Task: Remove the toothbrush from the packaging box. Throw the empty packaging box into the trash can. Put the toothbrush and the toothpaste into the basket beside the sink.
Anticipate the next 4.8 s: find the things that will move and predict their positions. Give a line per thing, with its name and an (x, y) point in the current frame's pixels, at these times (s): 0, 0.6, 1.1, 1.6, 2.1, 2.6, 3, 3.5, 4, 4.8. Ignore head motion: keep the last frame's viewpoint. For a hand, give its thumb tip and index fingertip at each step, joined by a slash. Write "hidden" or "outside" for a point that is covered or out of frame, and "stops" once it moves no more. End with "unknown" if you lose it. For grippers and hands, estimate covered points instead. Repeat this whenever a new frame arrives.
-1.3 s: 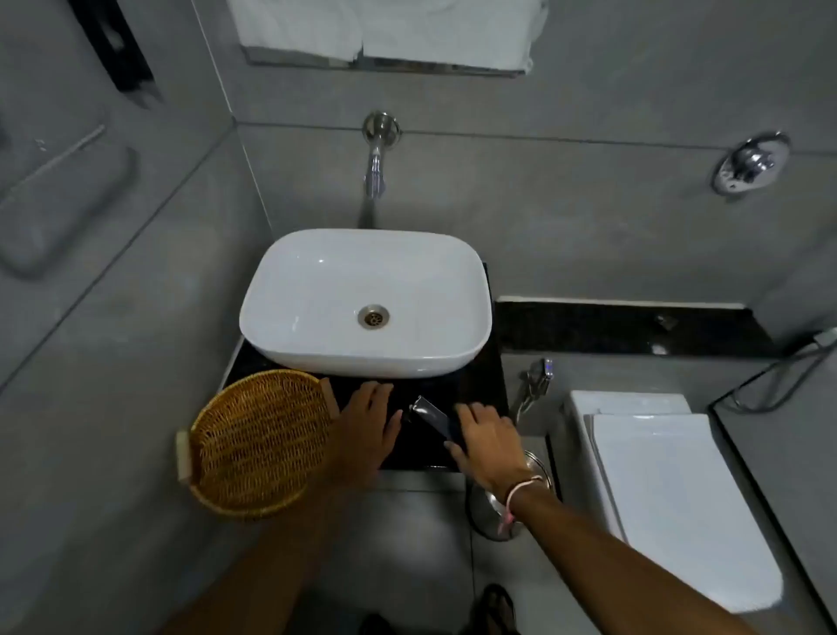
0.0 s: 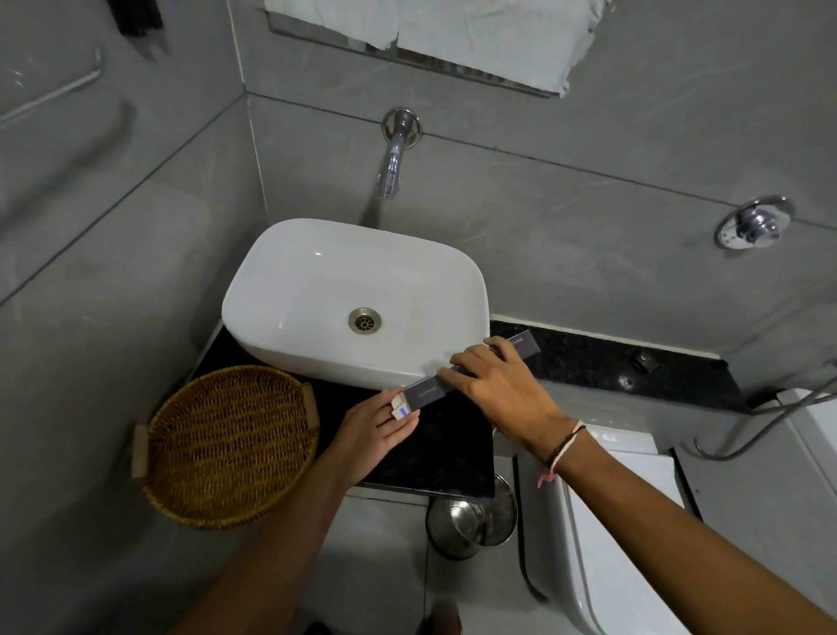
long dark packaging box: (467, 371) (475, 361) (480, 364) (520, 425) (515, 506) (463, 519) (463, 519) (463, 519) hidden hidden
white toothbrush: hidden (395, 423) (412, 429) (429, 436) (511, 415) (523, 399) (521, 407) (462, 417) (305, 429) (259, 406)
small toothpaste tube with red cap: (399, 407) (387, 432) (397, 430) (411, 429) (498, 406) (513, 392) (512, 400) (454, 408) (271, 403) (208, 422)
left hand: (394, 399)/(407, 395) (389, 420)/(403, 410) (394, 430)/(401, 417) (402, 439)/(405, 430) (489, 414)/(490, 401) (513, 398)/(506, 385) (511, 406)/(507, 392) (450, 415)/(446, 400) (262, 407)/(262, 393) (210, 418)/(202, 406)
right hand: (468, 397)/(444, 366) (477, 387)/(450, 369) (479, 392)/(454, 374) (559, 464)/(552, 426) (537, 498)/(546, 491) (518, 499)/(525, 497) (513, 506)/(535, 467) (487, 447)/(489, 402) (330, 449)/(343, 443) (273, 451)/(271, 447)

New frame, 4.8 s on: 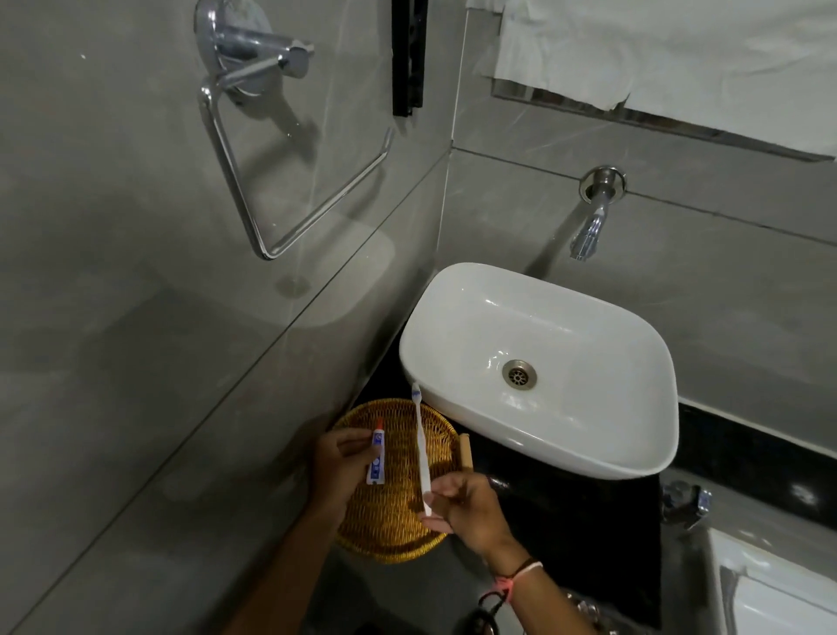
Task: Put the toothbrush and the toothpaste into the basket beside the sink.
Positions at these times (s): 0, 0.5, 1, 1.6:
white toothbrush: (422, 450) (403, 437) stops
left hand: (380, 450)/(373, 436) (378, 447)/(376, 444) (383, 446)/(376, 446) (382, 432)/(381, 449)
right hand: (430, 501)/(429, 496) (408, 474)/(410, 470) (415, 471)/(413, 464) (412, 468)/(409, 459)

